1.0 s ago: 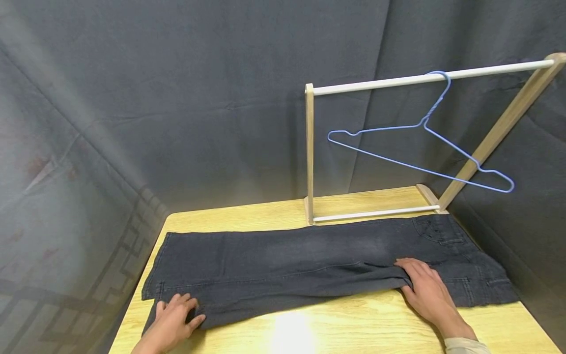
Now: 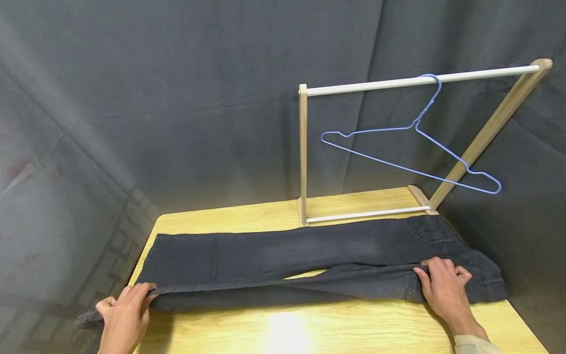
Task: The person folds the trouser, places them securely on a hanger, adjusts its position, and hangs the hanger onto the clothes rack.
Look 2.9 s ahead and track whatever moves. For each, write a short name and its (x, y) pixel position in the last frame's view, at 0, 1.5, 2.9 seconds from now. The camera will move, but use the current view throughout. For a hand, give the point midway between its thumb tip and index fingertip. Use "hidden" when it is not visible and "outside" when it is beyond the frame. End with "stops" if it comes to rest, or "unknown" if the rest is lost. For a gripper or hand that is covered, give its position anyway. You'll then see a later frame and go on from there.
dark gray jeans: (318, 261) (324, 273) (319, 255)
left hand: (157, 293) (146, 296) (145, 246)
right hand: (426, 271) (431, 265) (415, 213)

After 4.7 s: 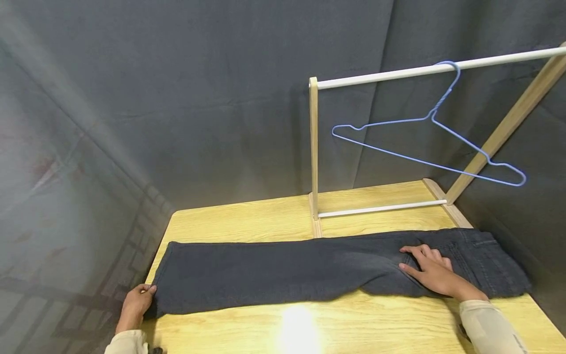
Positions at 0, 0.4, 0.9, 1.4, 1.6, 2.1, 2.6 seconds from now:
right hand: (405, 261) (409, 257) (432, 248) (446, 248) (459, 245) (452, 239) unknown

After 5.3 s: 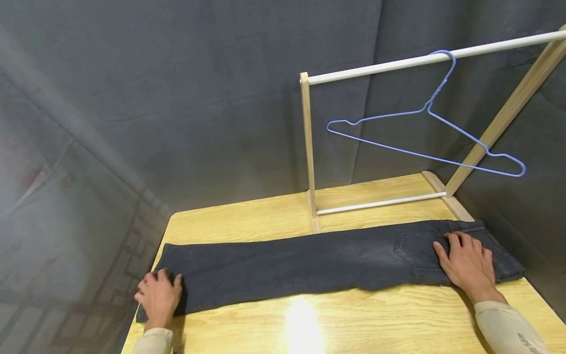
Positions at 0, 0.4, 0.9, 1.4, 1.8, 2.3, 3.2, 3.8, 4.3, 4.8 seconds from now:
right hand: (448, 242) (408, 252) (409, 252) (411, 251) (411, 252) (388, 264) (337, 275) (332, 274) (380, 274) (396, 279)

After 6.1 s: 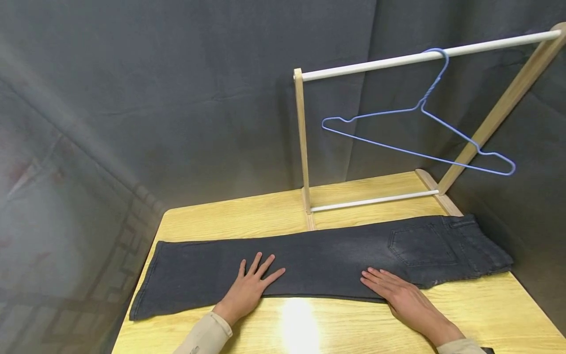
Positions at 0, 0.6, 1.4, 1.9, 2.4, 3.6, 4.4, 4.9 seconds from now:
left hand: (272, 280) (228, 287) (189, 288) (185, 287) (182, 286) (157, 288) (160, 286) (145, 276)
right hand: (375, 290) (377, 290) (383, 282) (384, 276) (381, 284) stops

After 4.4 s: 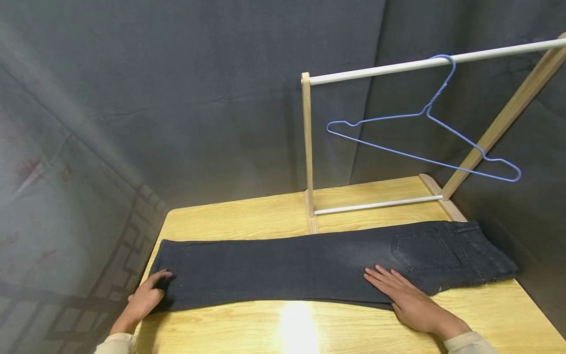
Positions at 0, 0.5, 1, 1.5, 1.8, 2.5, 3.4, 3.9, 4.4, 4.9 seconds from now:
left hand: (163, 286) (148, 275) (147, 279) (201, 272) (206, 269) (210, 271) (211, 274) unknown
right hand: (384, 290) (385, 290) (386, 290) (385, 290) (381, 290) (362, 277) (328, 260) (367, 251) (419, 235) (449, 229)

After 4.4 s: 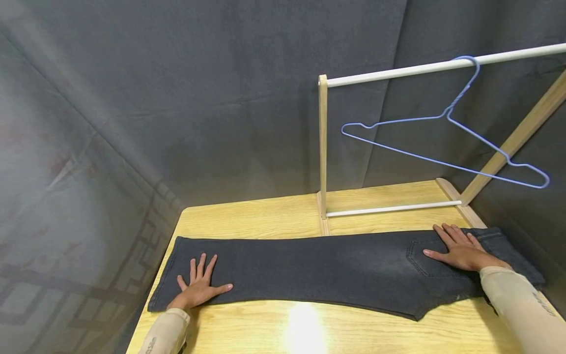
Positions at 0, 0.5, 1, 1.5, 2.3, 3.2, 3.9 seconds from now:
right hand: (436, 241) (467, 236) (466, 241) (465, 242) (450, 246) stops

